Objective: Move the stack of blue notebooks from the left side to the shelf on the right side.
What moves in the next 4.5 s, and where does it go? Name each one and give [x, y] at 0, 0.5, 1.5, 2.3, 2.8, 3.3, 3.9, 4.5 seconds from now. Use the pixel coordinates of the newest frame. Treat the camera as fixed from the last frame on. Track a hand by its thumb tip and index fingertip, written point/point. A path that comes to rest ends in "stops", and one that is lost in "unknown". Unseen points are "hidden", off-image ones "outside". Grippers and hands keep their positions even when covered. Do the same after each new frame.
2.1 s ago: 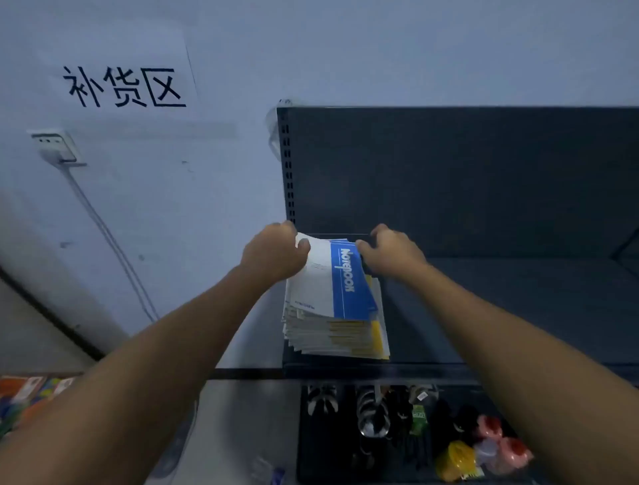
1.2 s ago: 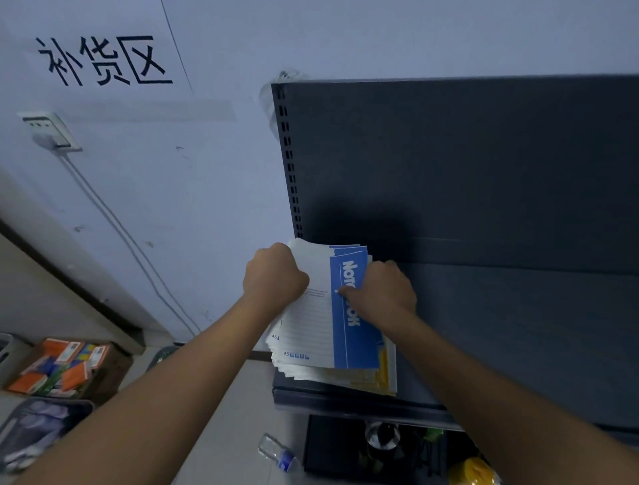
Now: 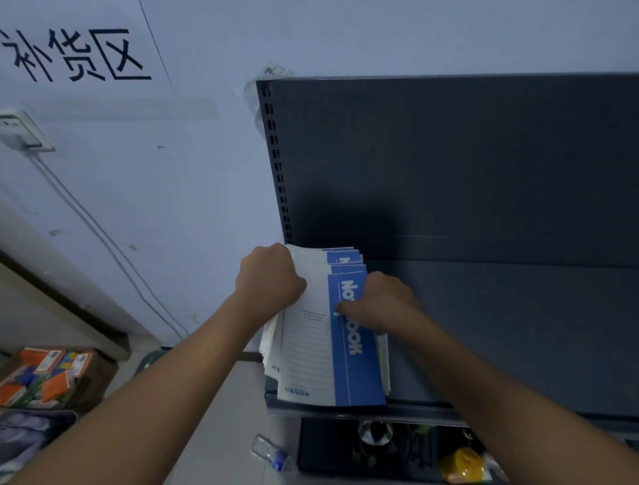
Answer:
stack of blue and white notebooks: [326, 328] [331, 342] [347, 308] [531, 319] outside outside outside outside
left hand: [294, 276]/[281, 274] [307, 294]/[290, 294] [324, 251]/[312, 256] [510, 268]/[478, 265] outside outside outside outside
right hand: [334, 305]/[356, 298] [338, 317]/[362, 307] [356, 270]/[366, 280] [553, 289]/[583, 307] outside outside outside outside

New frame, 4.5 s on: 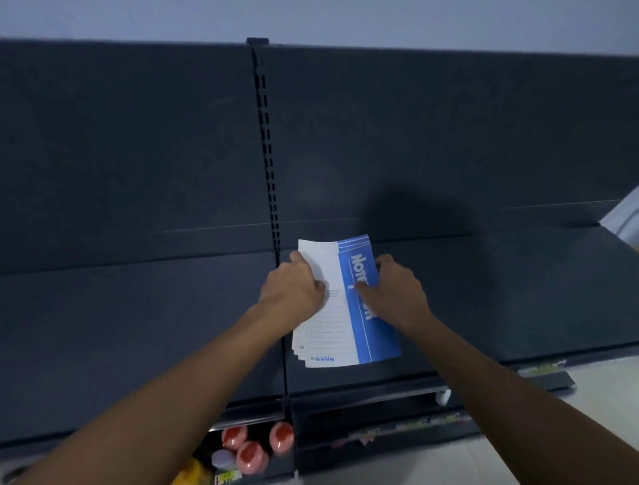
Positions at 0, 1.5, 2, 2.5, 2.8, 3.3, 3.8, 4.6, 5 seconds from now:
stack of blue and white notebooks: [341, 302] [304, 288] stops
left hand: [317, 275]/[298, 265] [202, 252]/[187, 250] outside outside outside outside outside outside outside
right hand: [357, 282]/[372, 273] [240, 246]/[246, 229] outside outside outside outside outside outside outside

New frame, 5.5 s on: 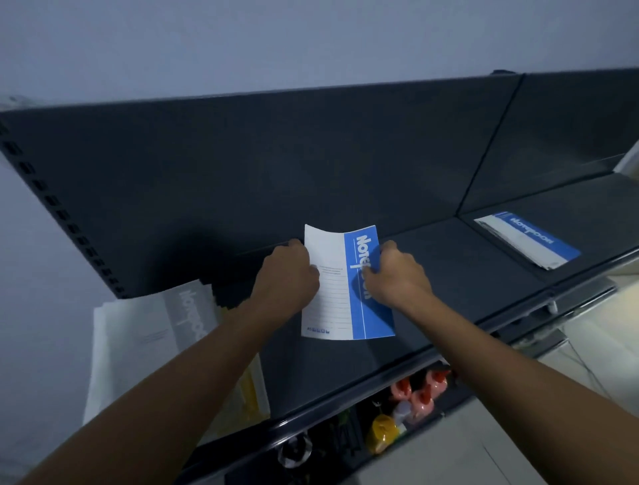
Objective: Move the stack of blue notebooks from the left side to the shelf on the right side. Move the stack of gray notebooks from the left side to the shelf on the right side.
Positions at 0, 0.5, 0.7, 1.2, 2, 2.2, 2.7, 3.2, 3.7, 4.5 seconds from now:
thin stack of blue and white notebooks: [343, 284] [519, 260] [576, 260] [618, 247] [611, 221] [576, 222] [544, 233] [558, 223] [564, 233] hidden
left hand: [311, 263]/[301, 261] [486, 239]/[475, 234] [542, 236]/[532, 233] [590, 222]/[581, 218] [573, 211]/[563, 211] [539, 217]/[526, 218] [513, 230]/[500, 227] [518, 212]/[509, 213] [512, 204]/[498, 208] [382, 351]/[372, 365]
right hand: [367, 263]/[381, 257] [538, 252]/[552, 248] [600, 257]/[613, 255] outside [612, 220]/[607, 213] [577, 217]/[570, 211] [541, 227]/[542, 223] [535, 206]/[535, 202] [524, 197]/[516, 192] [394, 303]/[378, 292]

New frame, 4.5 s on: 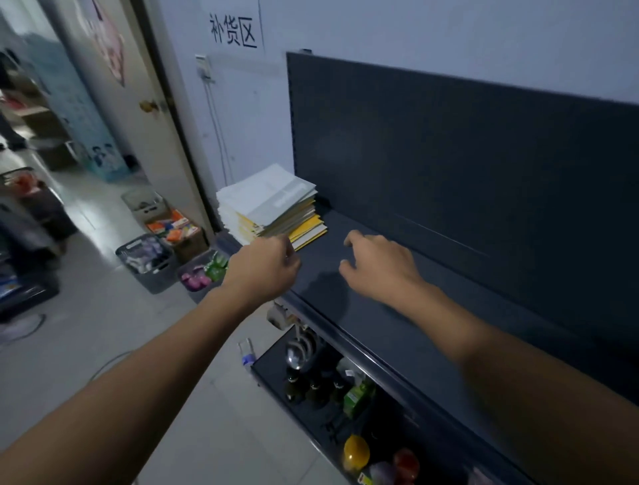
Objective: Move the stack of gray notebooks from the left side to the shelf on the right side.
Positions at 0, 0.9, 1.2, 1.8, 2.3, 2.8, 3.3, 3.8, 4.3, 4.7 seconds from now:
stack of gray notebooks: [267, 194] [267, 194] [267, 194] [276, 201] [273, 202] [268, 208] [263, 221] [265, 222] [275, 220] [293, 213]
left hand: [295, 252]/[290, 258] [253, 167]/[255, 172] [262, 164]/[264, 168] [264, 166]/[260, 165] [265, 173]/[251, 170] [257, 177]/[244, 171] [259, 188]/[246, 183] [262, 189]/[248, 184] [268, 187]/[267, 181] [293, 176]/[275, 179]
right hand: [344, 254]/[350, 244] [296, 175]/[300, 170] [303, 179]/[309, 177] [293, 193]/[300, 198] [282, 195]/[284, 202] [279, 196]/[282, 206] [269, 207]/[271, 212] [269, 207]/[274, 215] [280, 203]/[282, 211] [301, 199]/[304, 207]

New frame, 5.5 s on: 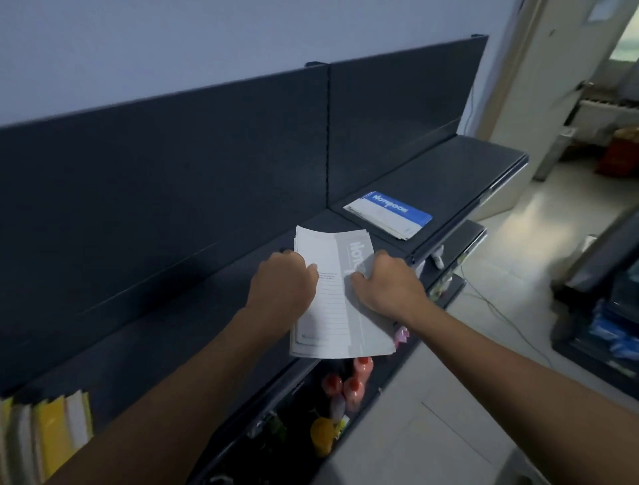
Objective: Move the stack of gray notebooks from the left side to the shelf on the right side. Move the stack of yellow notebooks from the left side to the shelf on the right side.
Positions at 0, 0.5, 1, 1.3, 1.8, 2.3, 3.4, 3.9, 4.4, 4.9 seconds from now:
stack of gray notebooks: [336, 295] [442, 222] [476, 185] [494, 173] [477, 163] [434, 177] [436, 180] [436, 180] hidden hidden
left hand: [310, 259]/[292, 276] [415, 201]/[402, 212] [454, 171]/[443, 177] [468, 163]/[458, 170] [444, 164]/[443, 169] [404, 186]/[397, 195] [397, 167]/[386, 173] [349, 228]/[336, 239] [225, 386]/[207, 407] outside
right hand: [357, 269]/[373, 269] [455, 213]/[466, 215] [493, 181]/[494, 189] [504, 170]/[505, 175] [469, 163]/[470, 163] [430, 172]/[429, 171] [406, 160]/[402, 157] [355, 214]/[340, 210] [235, 344]/[214, 338] [4, 458]/outside

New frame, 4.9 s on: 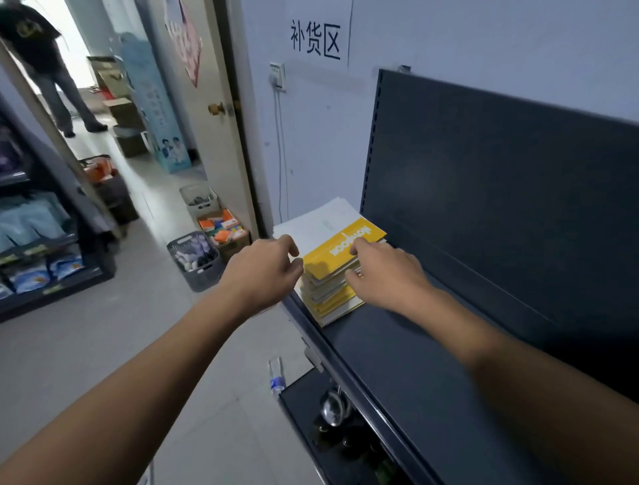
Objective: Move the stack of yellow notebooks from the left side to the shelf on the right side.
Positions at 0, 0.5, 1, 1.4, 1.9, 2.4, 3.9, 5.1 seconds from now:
stack of yellow and white notebooks: [327, 238] [327, 238] [323, 238] [319, 238] [310, 245] [312, 248] [315, 233] outside
left hand: [300, 257]/[296, 253] [314, 204]/[314, 203] [325, 211]/[318, 204] [326, 218]/[311, 206] [317, 222]/[306, 210] [321, 228]/[313, 215] [326, 206]/[325, 203] outside
right hand: [351, 263]/[355, 251] [352, 241]/[367, 237] [359, 240]/[371, 247] [335, 237]/[358, 245] [324, 246]/[360, 252] [322, 248]/[353, 255] [325, 234]/[348, 249] unknown

